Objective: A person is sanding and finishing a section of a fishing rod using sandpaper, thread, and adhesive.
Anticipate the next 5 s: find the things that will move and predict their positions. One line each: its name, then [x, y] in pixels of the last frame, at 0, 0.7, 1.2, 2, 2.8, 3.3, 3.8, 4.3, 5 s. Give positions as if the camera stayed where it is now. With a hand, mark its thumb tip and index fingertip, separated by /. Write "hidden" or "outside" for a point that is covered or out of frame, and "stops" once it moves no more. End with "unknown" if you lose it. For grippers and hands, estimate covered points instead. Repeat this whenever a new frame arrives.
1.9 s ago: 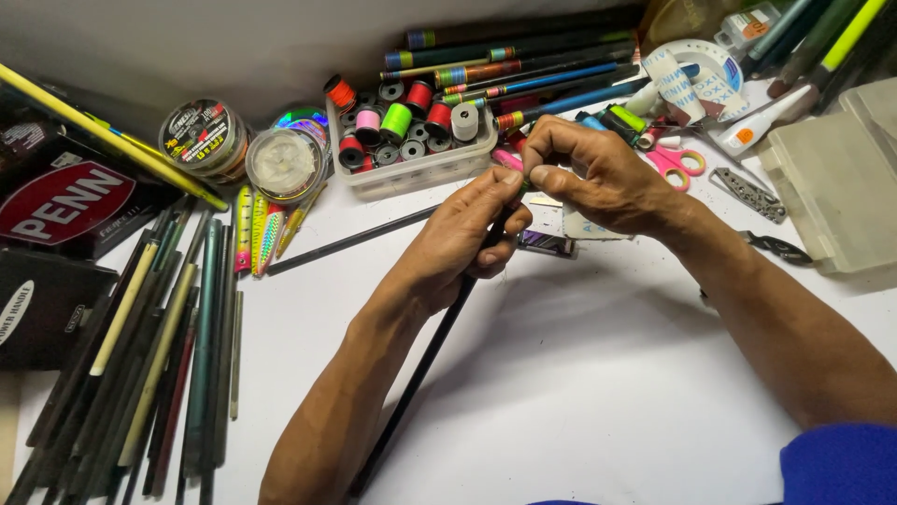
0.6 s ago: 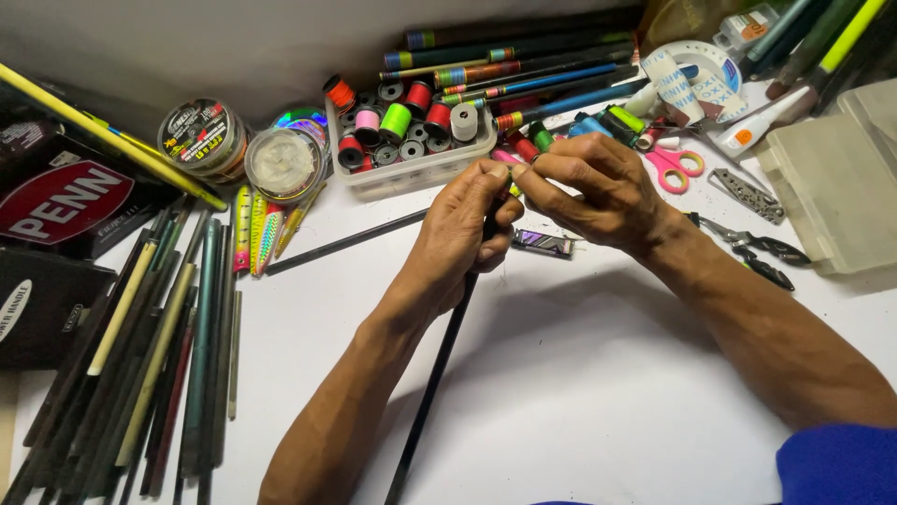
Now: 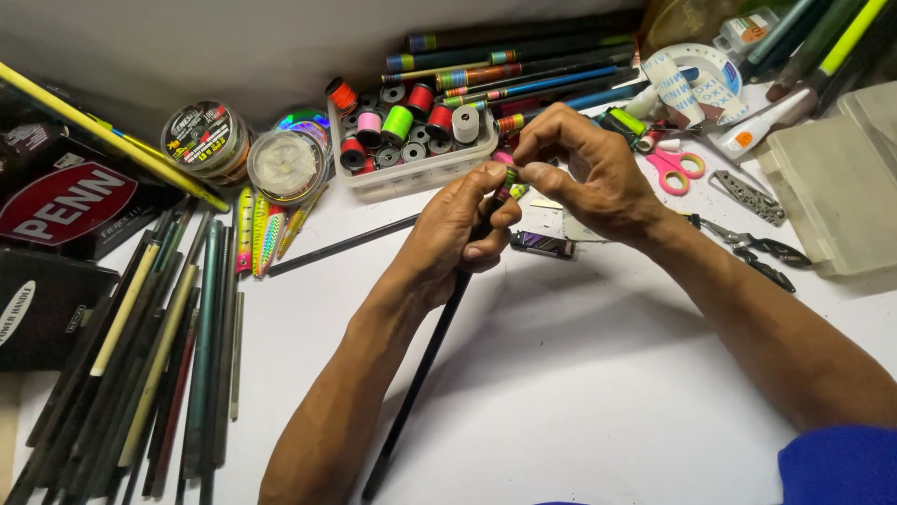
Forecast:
black fishing rod section with green and pink wrap: [439, 334] [432, 337] [434, 336] [432, 336] [430, 334] [420, 316] [377, 248] [381, 234] [385, 233]
left hand: [501, 165]/[518, 179] [506, 171]/[522, 186] [503, 170]/[520, 182] [520, 179]/[530, 202] [503, 169]/[517, 189] [484, 152]/[511, 156] [501, 180]/[494, 169] [509, 187]/[504, 168] [520, 198]/[514, 178]
right hand: [523, 168]/[517, 158] [516, 178]/[523, 166] [515, 179]/[519, 179] [531, 178]/[530, 182] [526, 175]/[526, 178] [548, 146]/[534, 139] [528, 158]/[517, 152] [520, 169]/[515, 163] [516, 171]/[526, 176]

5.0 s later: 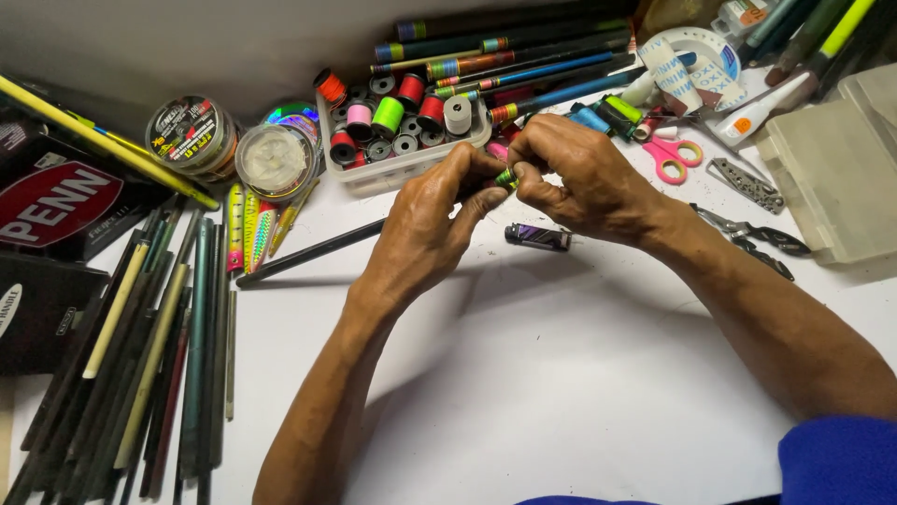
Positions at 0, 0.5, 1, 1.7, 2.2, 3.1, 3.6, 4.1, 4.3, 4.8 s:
black fishing rod section with green and pink wrap: [376, 229] [355, 220] [349, 220] [342, 228] [350, 225] [353, 229] stops
thin wooden stick: hidden [569, 169] hidden hidden hidden [574, 119] [544, 159] [538, 161] [538, 159] [558, 125]
left hand: [512, 190]/[507, 170] [477, 165]/[473, 158] [473, 160]/[470, 145] [481, 169]/[481, 138] [486, 170]/[486, 144] [493, 161]/[491, 149] [495, 163]/[492, 146] [495, 165]/[493, 149] [494, 165]/[492, 149] [497, 171]/[502, 139]
right hand: [508, 163]/[519, 167] [591, 94]/[581, 84] [555, 158]/[574, 148] [564, 151]/[581, 132] [579, 151]/[592, 164] [557, 129]/[567, 116] [533, 164]/[543, 160] [528, 166]/[537, 159] [526, 161]/[535, 159] [545, 134]/[553, 120]

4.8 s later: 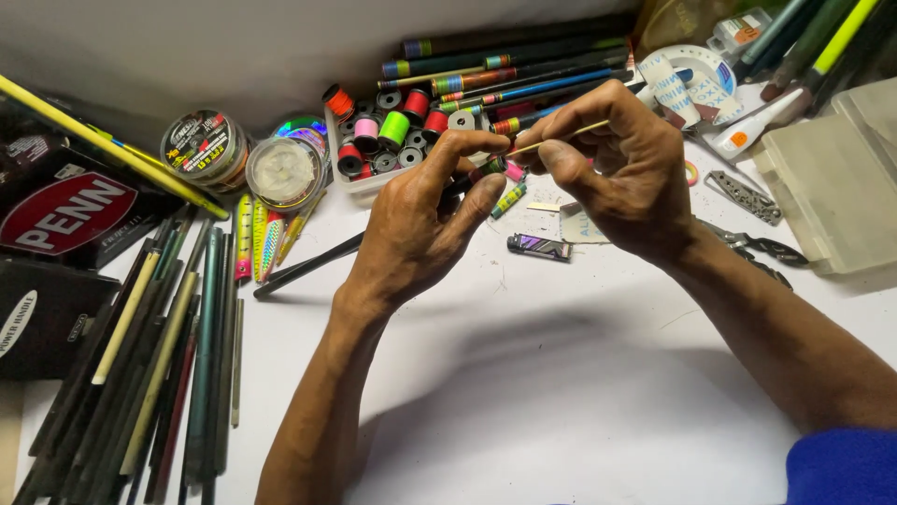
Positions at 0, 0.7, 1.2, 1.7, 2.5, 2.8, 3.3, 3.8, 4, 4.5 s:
thin wooden stick: [558, 139] [551, 163] [565, 173] [552, 162] [543, 181] [552, 174] [559, 148] [555, 137] [563, 137] [569, 139]
left hand: [500, 182]/[504, 152] [503, 183]/[507, 165] [505, 188]/[508, 166] [505, 186]/[512, 166] [513, 187]/[509, 167] [510, 188]/[500, 171] [502, 189]/[500, 169] [507, 188]/[488, 170] stops
right hand: [545, 148]/[553, 135] [541, 162]/[549, 152] [550, 175]/[553, 170] [555, 163]/[565, 152] [542, 180]/[549, 189] [546, 173]/[560, 167] [550, 143]/[559, 142] [546, 133]/[548, 133] [546, 138]/[556, 137] [546, 138]/[560, 143]

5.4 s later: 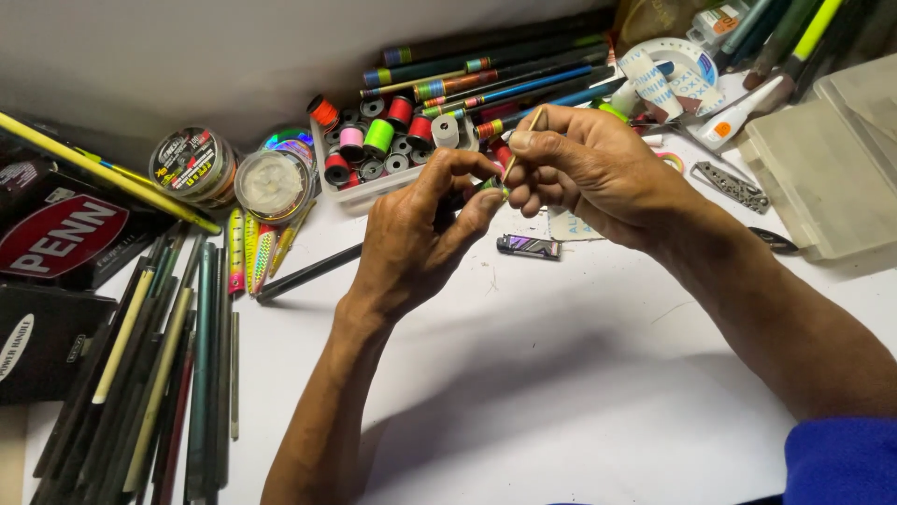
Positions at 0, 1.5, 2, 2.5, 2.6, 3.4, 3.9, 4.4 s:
black fishing rod section with green and pink wrap: [364, 248] [360, 258] [441, 178] [410, 324] [410, 332] [423, 339] [417, 341] [432, 336]
thin wooden stick: [521, 144] [556, 94] [544, 90] [500, 142] [499, 147] [511, 174] [516, 185] [511, 193]
left hand: [495, 199]/[487, 177] [493, 193]/[489, 178] [464, 132]/[472, 161] [462, 162]/[477, 185] [458, 165]/[476, 186] [454, 172]/[481, 182] [428, 158]/[467, 174] [437, 187]/[441, 193]
right hand: [514, 140]/[522, 155] [553, 88]/[566, 85] [545, 100]/[538, 102] [503, 159]/[490, 155] [500, 159]/[490, 156] [500, 163]/[478, 145] [542, 188]/[541, 183] [632, 71]/[652, 55]

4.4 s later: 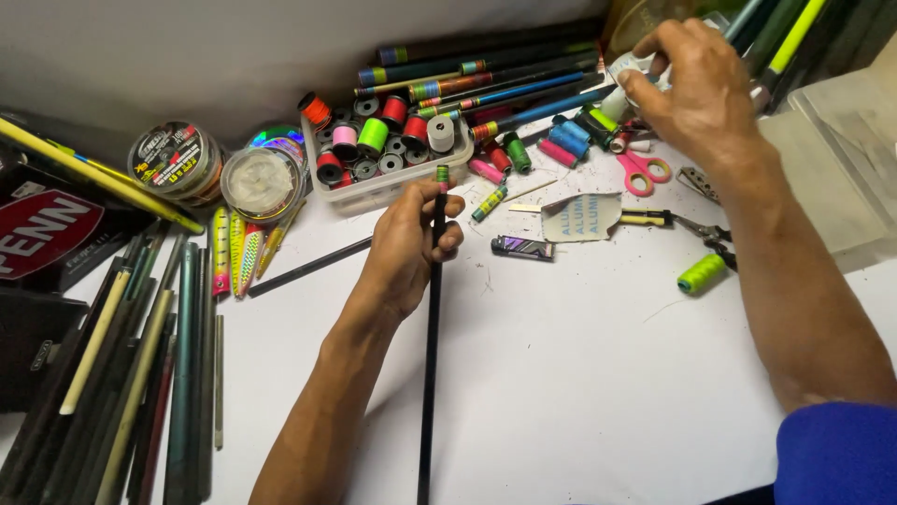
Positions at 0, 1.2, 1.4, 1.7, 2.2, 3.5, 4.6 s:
small white glue bottle: [617, 102] [539, 146] [537, 145] [541, 139] [537, 142] stops
left hand: [438, 186]/[442, 193] [455, 188]/[494, 192] [457, 187]/[496, 194] [460, 186]/[497, 194] stops
right hand: [625, 78]/[644, 63] [527, 130]/[510, 97] [508, 157]/[517, 125] [508, 158]/[514, 137] [509, 152]/[520, 136] [516, 150]/[528, 133] [512, 159]/[526, 137]

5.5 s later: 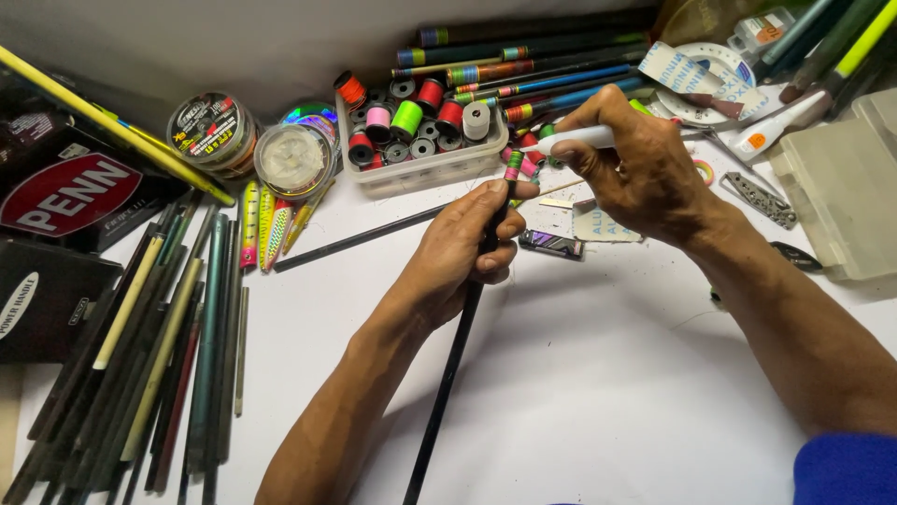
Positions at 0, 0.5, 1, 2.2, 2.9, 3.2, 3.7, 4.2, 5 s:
right hand: [560, 152]/[570, 130] [557, 157]/[566, 131] [560, 154]/[569, 129] [560, 151]/[569, 130] [557, 155]/[566, 132] [556, 156]/[564, 132] [574, 141]/[577, 122] [566, 148]/[572, 126] [569, 147]/[575, 129]

